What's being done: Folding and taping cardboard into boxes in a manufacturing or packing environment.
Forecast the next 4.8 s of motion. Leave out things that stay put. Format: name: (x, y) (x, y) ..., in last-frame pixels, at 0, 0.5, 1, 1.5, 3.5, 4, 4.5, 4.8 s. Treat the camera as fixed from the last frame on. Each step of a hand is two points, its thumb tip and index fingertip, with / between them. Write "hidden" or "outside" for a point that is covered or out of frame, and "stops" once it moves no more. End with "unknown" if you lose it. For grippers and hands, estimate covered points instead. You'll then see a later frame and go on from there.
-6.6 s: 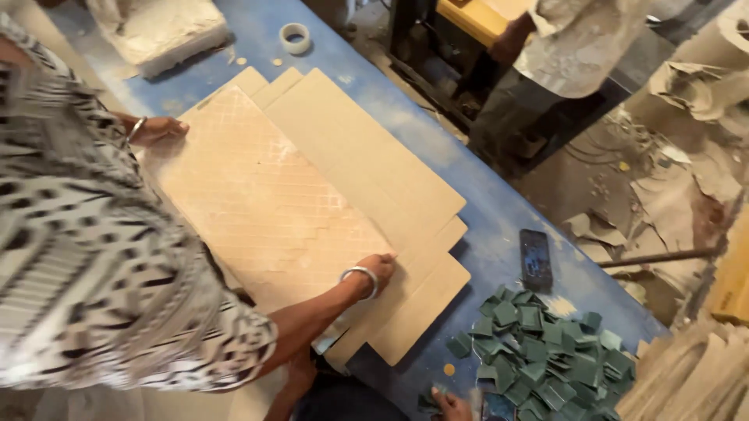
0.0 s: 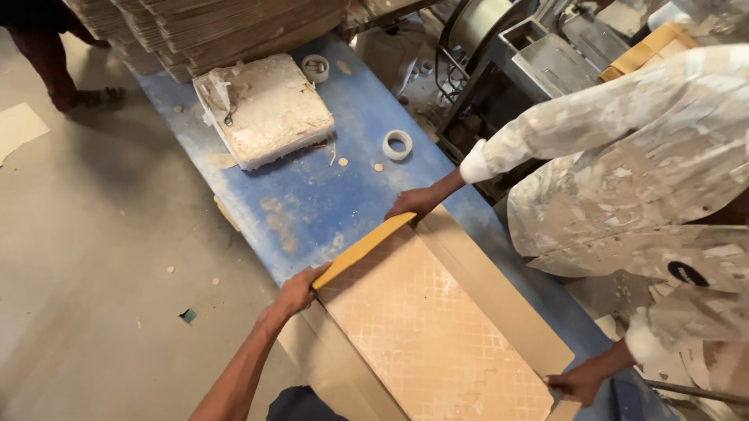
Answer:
cardboard box blank: (427, 333) (426, 342) (420, 354) (413, 342) (601, 145) stops
cardboard box blank: hidden hidden hidden hidden outside outside (446, 320) (431, 348)
left hand: (312, 289)/(327, 264) (326, 292)/(325, 276) (323, 300)/(304, 307) (318, 286)/(304, 288) unknown

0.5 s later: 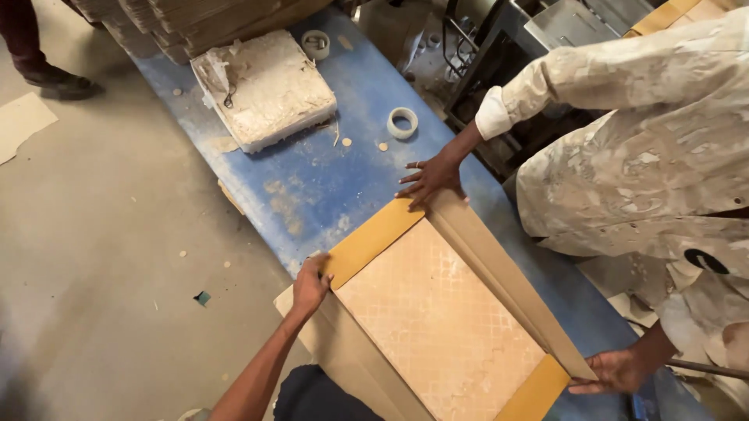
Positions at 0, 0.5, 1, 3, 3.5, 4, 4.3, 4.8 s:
cardboard box blank: (433, 322) (427, 333) (421, 321) (620, 114) stops
cardboard box blank: hidden hidden hidden outside outside (462, 305) (441, 330) (418, 306)
left hand: (332, 274)/(330, 257) (330, 282)/(311, 288) (324, 268)/(310, 270) unknown

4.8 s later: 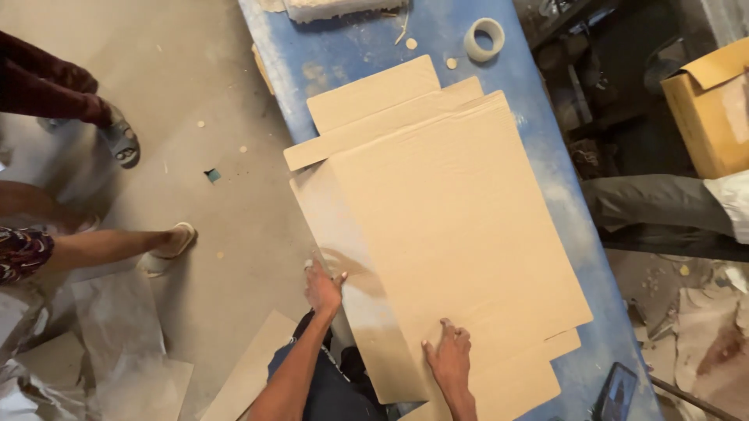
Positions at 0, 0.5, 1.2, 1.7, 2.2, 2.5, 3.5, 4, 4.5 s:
cardboard box blank: (439, 234) (451, 252) (490, 272) outside stops
green plastic corner protector: hidden hidden hidden outside outside outside (378, 380) (383, 396) (388, 401)
left hand: (346, 276)/(315, 260) (409, 310)/(361, 283) (395, 293)/(348, 268) (442, 420)/(431, 377) outside outside (391, 409)/(386, 398) (384, 408)/(383, 393) (390, 412)/(388, 394)
right hand: (425, 343)/(447, 320) (418, 368)/(443, 344) outside outside outside outside unknown

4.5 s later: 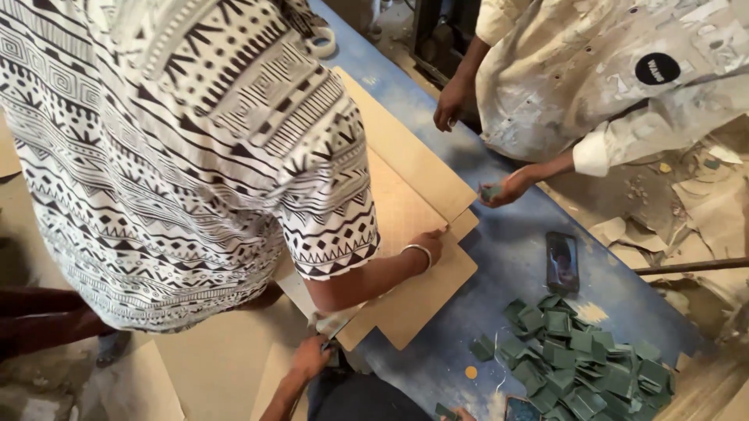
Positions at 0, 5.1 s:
cardboard box blank: (392, 205) (256, 112)
left hand: (329, 352)/(327, 339) (241, 136)/(230, 133)

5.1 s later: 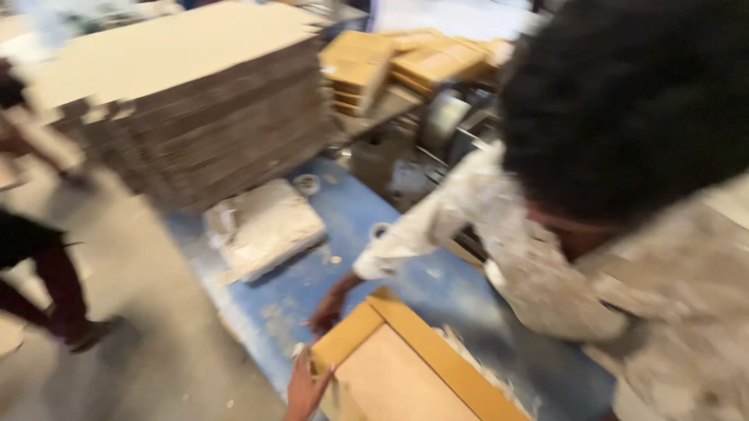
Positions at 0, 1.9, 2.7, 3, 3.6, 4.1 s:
cardboard box blank: (404, 380) (570, 215) stops
cardboard box blank: hidden hidden outside (443, 411) (423, 393) (437, 400)
left hand: (335, 362)/(315, 353) outside outside outside outside outside

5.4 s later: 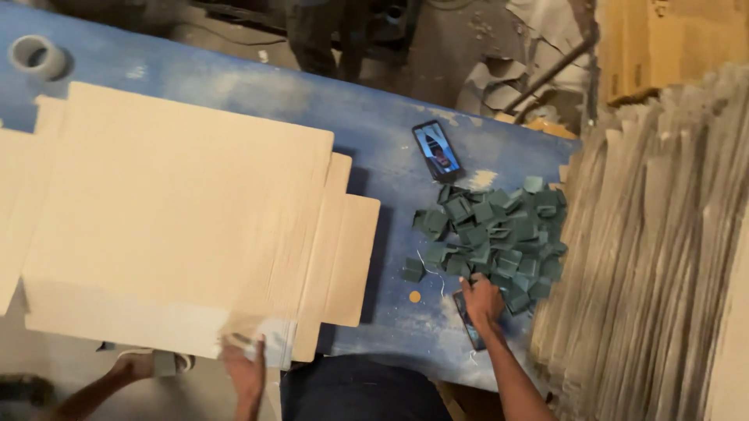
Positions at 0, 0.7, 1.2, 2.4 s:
green plastic corner protector: (470, 276) (386, 324) (316, 364) (278, 356)
green plastic corner protector: hidden (476, 295) (379, 357) (387, 324)
left hand: (263, 337)/(224, 333) (403, 336)/(399, 309) (308, 357)/(309, 350) (277, 360)/(273, 354)
right hand: (462, 278)/(472, 281) (467, 290)/(474, 287) (385, 346)/(385, 333) (382, 332)/(380, 327)

